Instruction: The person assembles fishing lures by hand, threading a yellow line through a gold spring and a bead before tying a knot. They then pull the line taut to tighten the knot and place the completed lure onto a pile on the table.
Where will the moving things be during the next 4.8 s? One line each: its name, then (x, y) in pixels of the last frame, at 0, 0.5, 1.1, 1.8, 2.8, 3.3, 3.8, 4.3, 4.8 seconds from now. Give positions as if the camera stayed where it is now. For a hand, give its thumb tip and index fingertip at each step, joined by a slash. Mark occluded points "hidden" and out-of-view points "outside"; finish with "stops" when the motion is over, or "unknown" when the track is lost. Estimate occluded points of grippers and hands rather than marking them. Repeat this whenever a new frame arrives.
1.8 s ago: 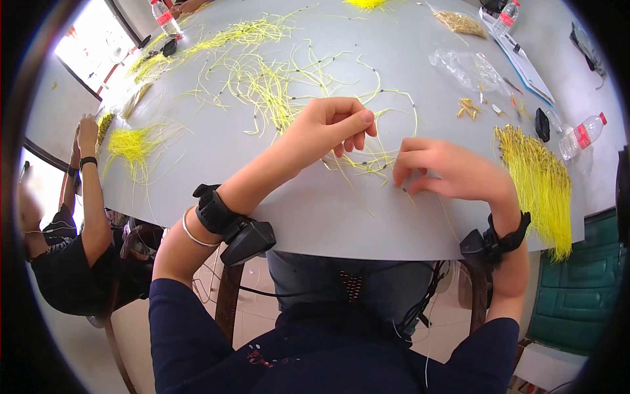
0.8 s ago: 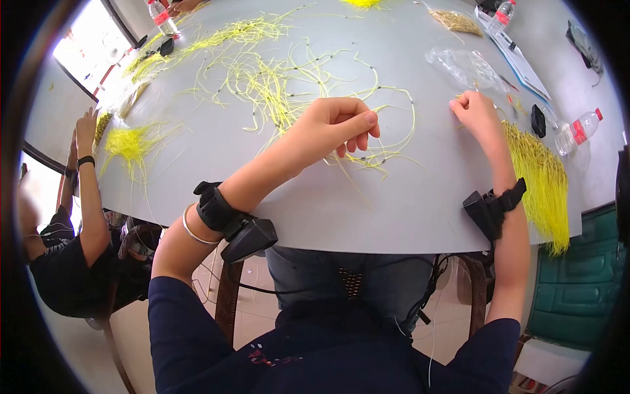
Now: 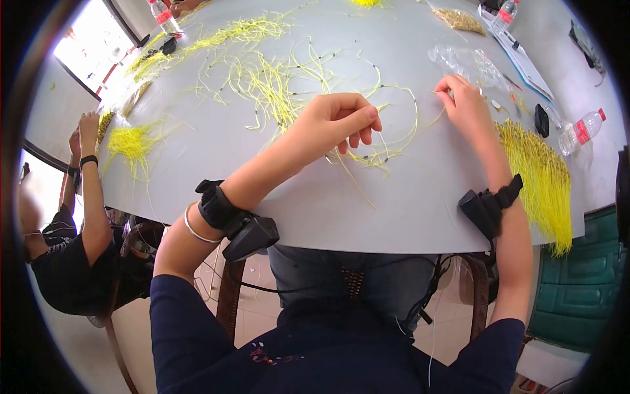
gold spring: (449, 92) (380, 124) (361, 94) (368, 101) (385, 139) (388, 129) (387, 126) (384, 108) (390, 127)
yellow line with bead: (440, 114) (390, 154) (382, 109) (381, 108) (381, 118) (385, 113) (390, 113) (378, 116) (401, 116)
left hand: (377, 113)/(375, 131) (374, 120)/(367, 120) (353, 86)/(367, 94) (359, 93)/(370, 101) (379, 112)/(371, 120) (380, 119)/(375, 122) (375, 107)/(374, 115) (365, 90)/(381, 78) (389, 130)/(391, 114)
right hand: (441, 95)/(442, 93) (389, 117)/(383, 115) (397, 121)/(395, 113) (395, 119)/(395, 113) (388, 122)/(387, 130) (394, 115)/(395, 123) (397, 111)/(394, 115) (386, 133)/(386, 131) (411, 108)/(412, 113)

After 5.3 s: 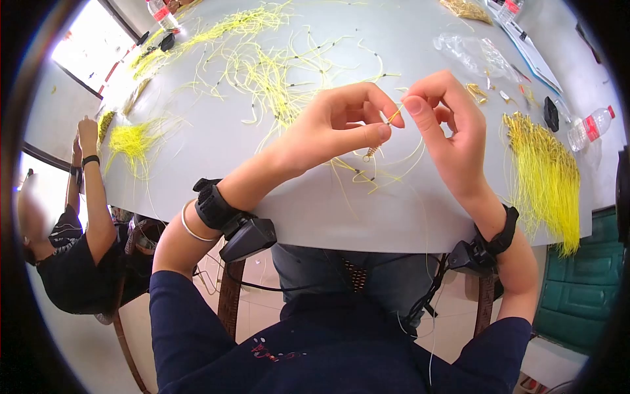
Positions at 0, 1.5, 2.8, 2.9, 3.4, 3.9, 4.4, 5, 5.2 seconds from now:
gold spring: (371, 152) (375, 170) (377, 147) (376, 149) (378, 158) (379, 150) (373, 194) (372, 165) (372, 155)
yellow line with bead: (396, 113) (410, 116) (394, 108) (393, 107) (413, 122) (418, 112) (427, 135) (413, 134) (411, 134)
left hand: (392, 135)/(394, 126) (394, 155)/(397, 145) (382, 128)/(366, 124) (384, 131)/(368, 126) (387, 141)/(372, 137) (388, 140)/(371, 133) (389, 195)/(406, 171) (397, 137)/(386, 159) (399, 138)/(381, 162)
right hand: (409, 100)/(413, 103) (465, 69)/(451, 70) (414, 95)/(395, 115) (410, 100)/(398, 119) (471, 63)/(448, 72) (463, 63)/(451, 76) (475, 59)/(459, 73) (464, 66)/(450, 85) (457, 66)/(445, 86)

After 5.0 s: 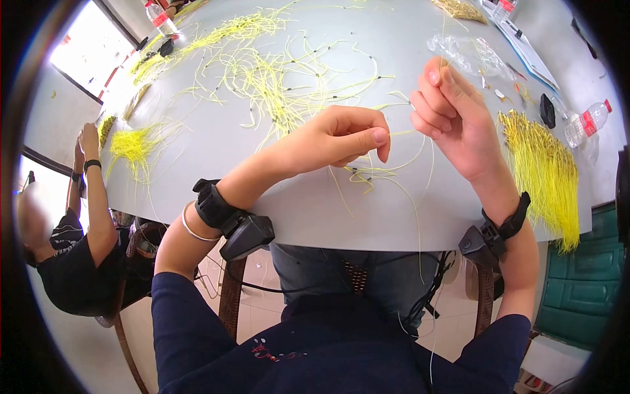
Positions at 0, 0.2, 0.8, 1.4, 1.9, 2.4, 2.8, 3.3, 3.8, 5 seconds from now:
gold spring: (365, 164) (365, 155) (363, 131) (362, 123) (358, 119) (361, 121) (358, 121) (362, 123) (336, 107) hidden
yellow line with bead: (404, 133) (402, 133) (400, 121) (388, 126) (392, 118) (387, 120) (393, 121) (387, 122) (383, 104) (388, 93)
left hand: (388, 137)/(379, 158) (391, 138)/(374, 161) (379, 135)/(387, 143) (378, 130)/(374, 125) (377, 124)/(367, 121) (373, 131)/(366, 124) (371, 128)/(366, 123) (374, 129)/(371, 117) (371, 117)/(365, 114) (373, 101)/(387, 113)
right hand: (451, 65)/(438, 84) (445, 65)/(434, 85) (422, 84)/(417, 98) (394, 129)/(396, 128) (405, 119)/(404, 115) (391, 126)/(392, 122) (400, 126)/(408, 127) (393, 124)/(402, 131) (407, 103)/(380, 119) (396, 106)/(381, 92)

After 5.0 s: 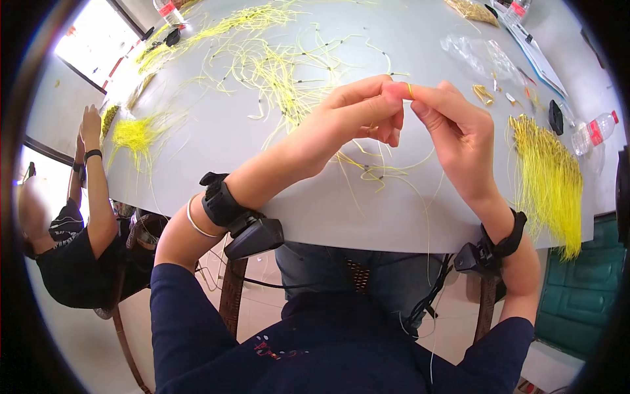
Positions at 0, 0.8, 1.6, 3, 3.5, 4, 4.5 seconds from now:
gold spring: hidden (390, 107) (399, 107) (399, 233) (386, 85) (383, 86) (384, 93)
yellow line with bead: hidden hidden hidden (429, 108) (427, 108) (415, 102) (404, 102)
left hand: (395, 98)/(407, 111) (395, 115)/(387, 104) (393, 114)/(391, 105) (385, 241)/(401, 233) (390, 104)/(373, 93) (388, 99)/(372, 99) (389, 107)/(378, 101)
right hand: (418, 104)/(403, 88) (412, 110)/(405, 97) (423, 106)/(420, 100) (433, 94)/(434, 94) (422, 95)/(427, 95) (434, 81)/(430, 89) (412, 98)/(411, 112)

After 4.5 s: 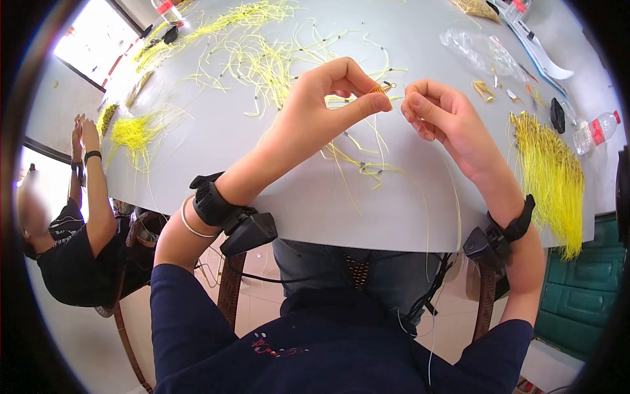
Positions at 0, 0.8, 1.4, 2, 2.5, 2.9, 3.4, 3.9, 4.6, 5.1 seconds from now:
gold spring: (381, 90) (383, 115) (385, 128) (394, 118) (397, 114) (391, 127) (404, 123) (396, 100) (389, 107) (403, 136)
yellow line with bead: (402, 98) (392, 112) (388, 110) (396, 109) (401, 106) (395, 105) (402, 99) (392, 91) (395, 104) (408, 112)
left hand: (386, 104)/(375, 98) (387, 128)/(376, 117) (380, 109)/(378, 104) (388, 117)/(382, 115) (395, 124)/(385, 112) (391, 116)/(382, 112) (392, 124)/(376, 140) (395, 106)/(398, 74) (390, 117)/(391, 105) (399, 133)/(400, 120)
right hand: (410, 94)/(408, 109) (399, 113)/(398, 114) (392, 117)/(391, 118) (402, 107)/(400, 111) (410, 98)/(403, 102) (402, 106)/(398, 108) (408, 102)/(406, 99) (404, 105)/(409, 95) (412, 108)/(414, 103) (421, 96)/(417, 87)

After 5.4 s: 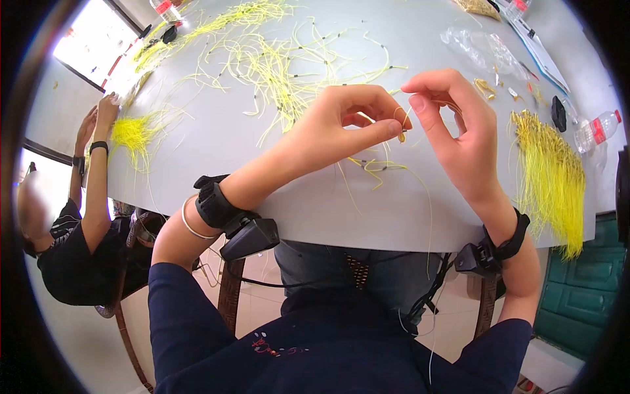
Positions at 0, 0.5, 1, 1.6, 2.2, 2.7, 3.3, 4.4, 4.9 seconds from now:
gold spring: (401, 135) (401, 153) (387, 131) (388, 138) (384, 134) (383, 138) (384, 136) (404, 148) (374, 158)
yellow line with bead: (407, 110) (411, 105) (384, 113) (394, 110) (397, 105) (391, 109) (400, 106) (439, 105) (434, 102)
left hand: (398, 129)/(400, 126) (403, 134)/(403, 129) (382, 108)/(389, 109) (401, 122)/(401, 111) (390, 114)/(399, 102) (394, 114)/(394, 106) (399, 118)/(392, 105) (404, 160)/(417, 129) (404, 145)/(407, 132)
right hand: (420, 99)/(414, 89) (429, 90)/(418, 87) (393, 112)/(387, 107) (402, 107)/(401, 107) (404, 106)/(391, 99) (399, 115)/(398, 117) (436, 100)/(426, 79) (500, 71)/(493, 55) (497, 71)/(486, 52)

